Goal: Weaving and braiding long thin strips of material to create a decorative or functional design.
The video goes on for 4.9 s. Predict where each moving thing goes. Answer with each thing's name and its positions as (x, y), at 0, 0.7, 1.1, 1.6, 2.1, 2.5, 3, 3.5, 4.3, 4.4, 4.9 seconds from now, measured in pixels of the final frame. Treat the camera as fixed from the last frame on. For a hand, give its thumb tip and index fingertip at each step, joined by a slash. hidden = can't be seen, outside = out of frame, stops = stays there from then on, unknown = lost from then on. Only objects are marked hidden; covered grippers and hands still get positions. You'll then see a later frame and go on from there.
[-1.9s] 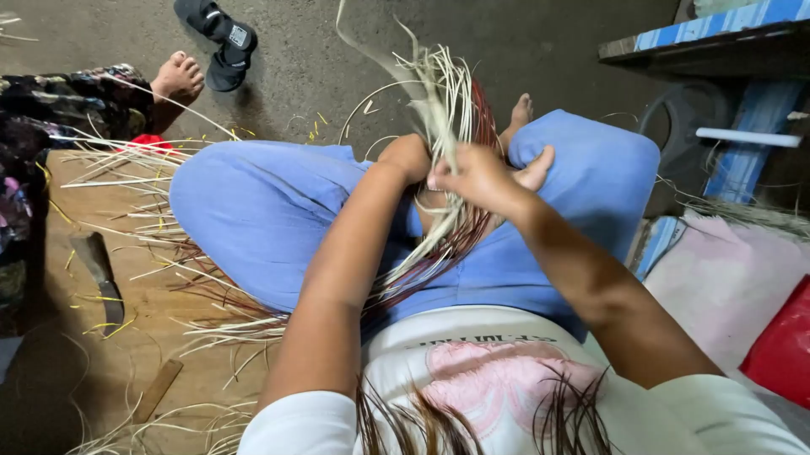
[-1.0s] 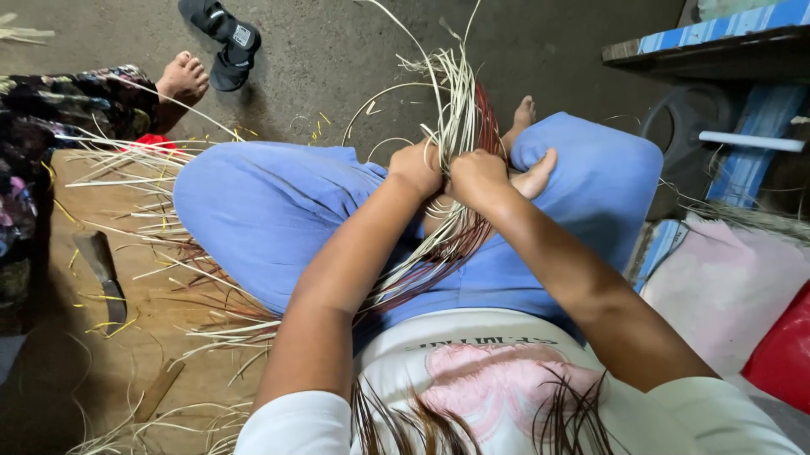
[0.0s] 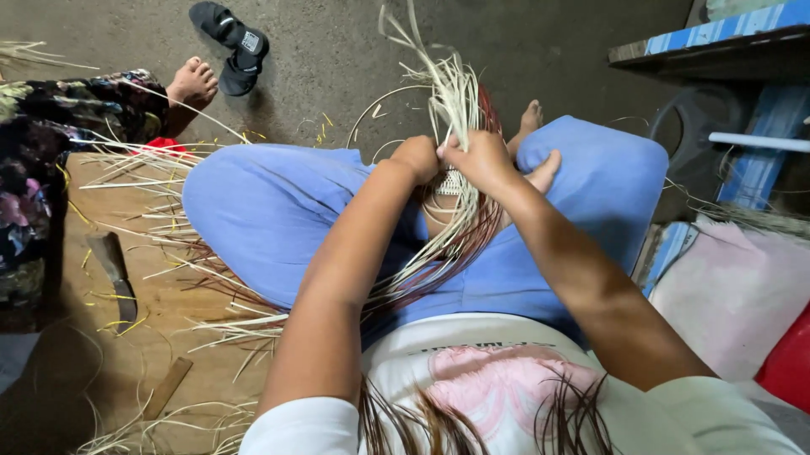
right hand: (444, 153)/(448, 151) (447, 192)/(464, 184) (455, 168)/(460, 179) (447, 146)/(458, 146) (448, 155)/(454, 152) (447, 149)/(454, 143) (451, 177)/(464, 179) (461, 98)/(453, 92) (451, 142)/(460, 142) (449, 174)/(463, 171) (455, 183)/(465, 182)

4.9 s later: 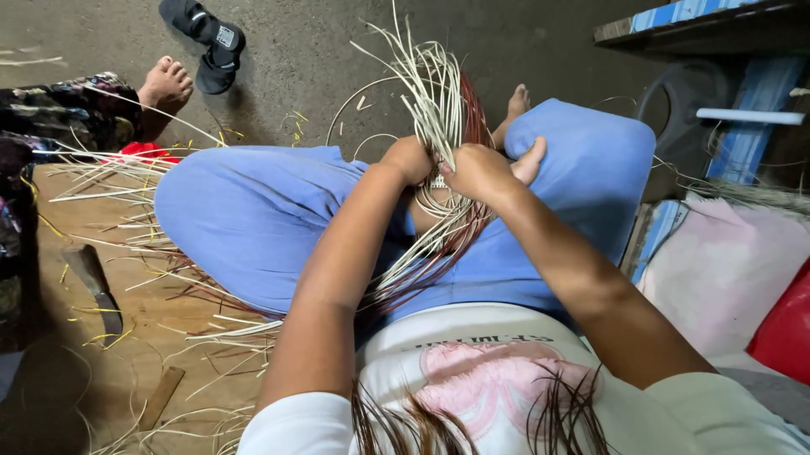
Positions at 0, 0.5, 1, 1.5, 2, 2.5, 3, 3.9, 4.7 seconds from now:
left hand: (438, 156)/(429, 159) (433, 159)/(430, 164) (427, 162)/(422, 167) (433, 158)/(427, 160) (438, 163)/(425, 163) (435, 160)/(425, 159) (439, 158)/(427, 157) (434, 157)/(427, 161) (435, 107)/(438, 107)
right hand: (447, 177)/(457, 175) (446, 185)/(459, 173) (444, 182)/(461, 170) (441, 184)/(463, 174) (448, 152)/(452, 158) (450, 147)/(449, 146) (443, 142)/(446, 132) (444, 179)/(455, 167) (448, 148)/(435, 154)

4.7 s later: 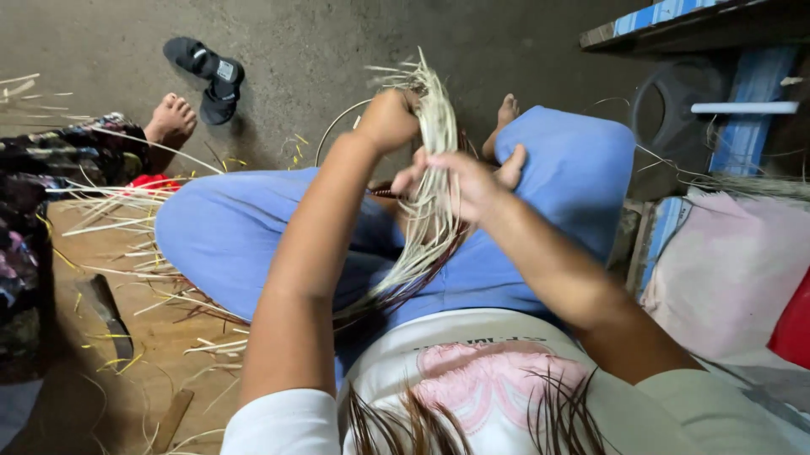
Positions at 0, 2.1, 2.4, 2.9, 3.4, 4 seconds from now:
left hand: (418, 117)/(422, 117) outside (432, 208)/(436, 194) (423, 212)/(423, 202) (444, 263)/(444, 254) (389, 301)/(403, 281)
right hand: (428, 154)/(417, 161) (331, 367)/(332, 362) (456, 282)/(429, 296) (466, 188)/(439, 182) (478, 213)/(444, 209) (466, 16)/(452, 40)

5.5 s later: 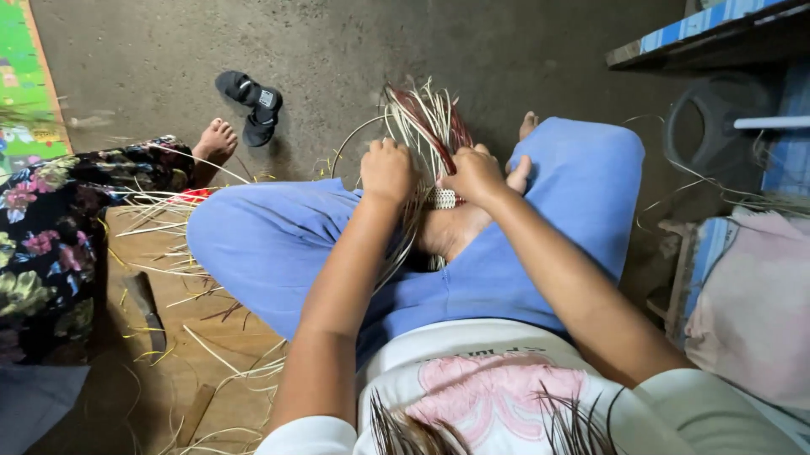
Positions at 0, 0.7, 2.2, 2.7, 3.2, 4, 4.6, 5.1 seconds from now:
left hand: (417, 177)/(400, 161) (439, 183)/(429, 180) (440, 181)/(427, 177) (431, 181)/(428, 185) (440, 179)/(432, 182) (443, 182)/(435, 184) stops
right hand: (444, 186)/(456, 177) (446, 176)/(459, 176) (446, 179)/(459, 176) (450, 194)/(462, 187) (452, 176)/(465, 171) (446, 167)/(460, 161) (450, 160)/(464, 155) (453, 179)/(470, 173)

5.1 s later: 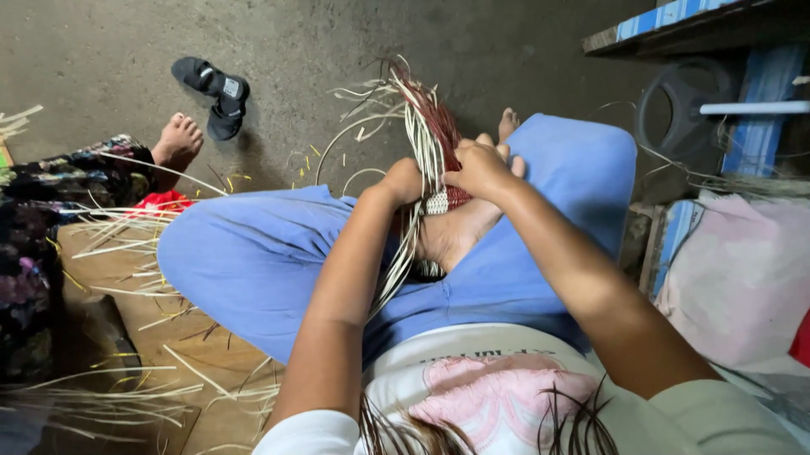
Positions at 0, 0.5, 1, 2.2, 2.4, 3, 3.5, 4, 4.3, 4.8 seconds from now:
right hand: (442, 178)/(460, 170) (435, 149)/(451, 139) (448, 191)/(460, 180) (447, 184)/(459, 173) (440, 145)/(453, 138) (445, 190)/(457, 181) (446, 168)/(461, 159) (451, 175)/(465, 170) (456, 189)/(466, 183) (451, 163)/(460, 153)

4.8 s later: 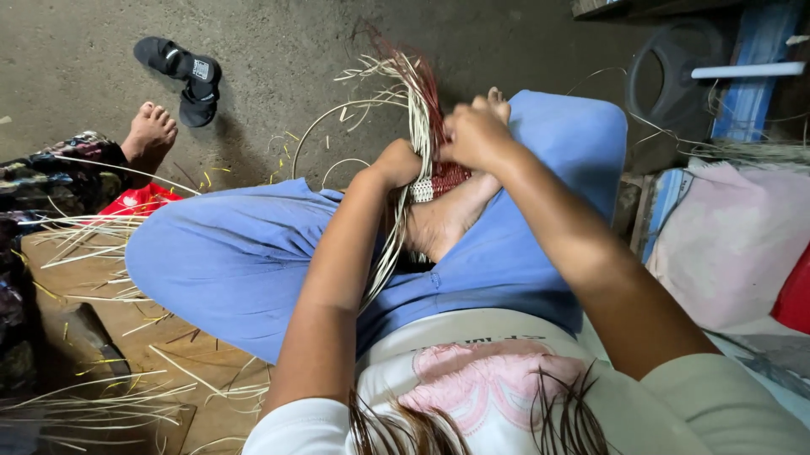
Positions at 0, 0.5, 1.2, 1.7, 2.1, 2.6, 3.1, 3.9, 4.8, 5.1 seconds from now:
left hand: (428, 164)/(422, 162) (431, 163)/(423, 164) (430, 160)/(424, 160) (433, 163)/(424, 163) (440, 163)/(429, 161) (448, 166)/(437, 165) (441, 161)/(429, 163) stops
right hand: (441, 150)/(451, 139) (448, 178)/(457, 169) (447, 158)/(460, 151) (436, 129)/(446, 124) (448, 159)/(460, 152) (439, 136)/(455, 130) (445, 166)/(458, 157) (453, 158)/(462, 152) (454, 156)/(462, 150) (453, 165)/(461, 163)

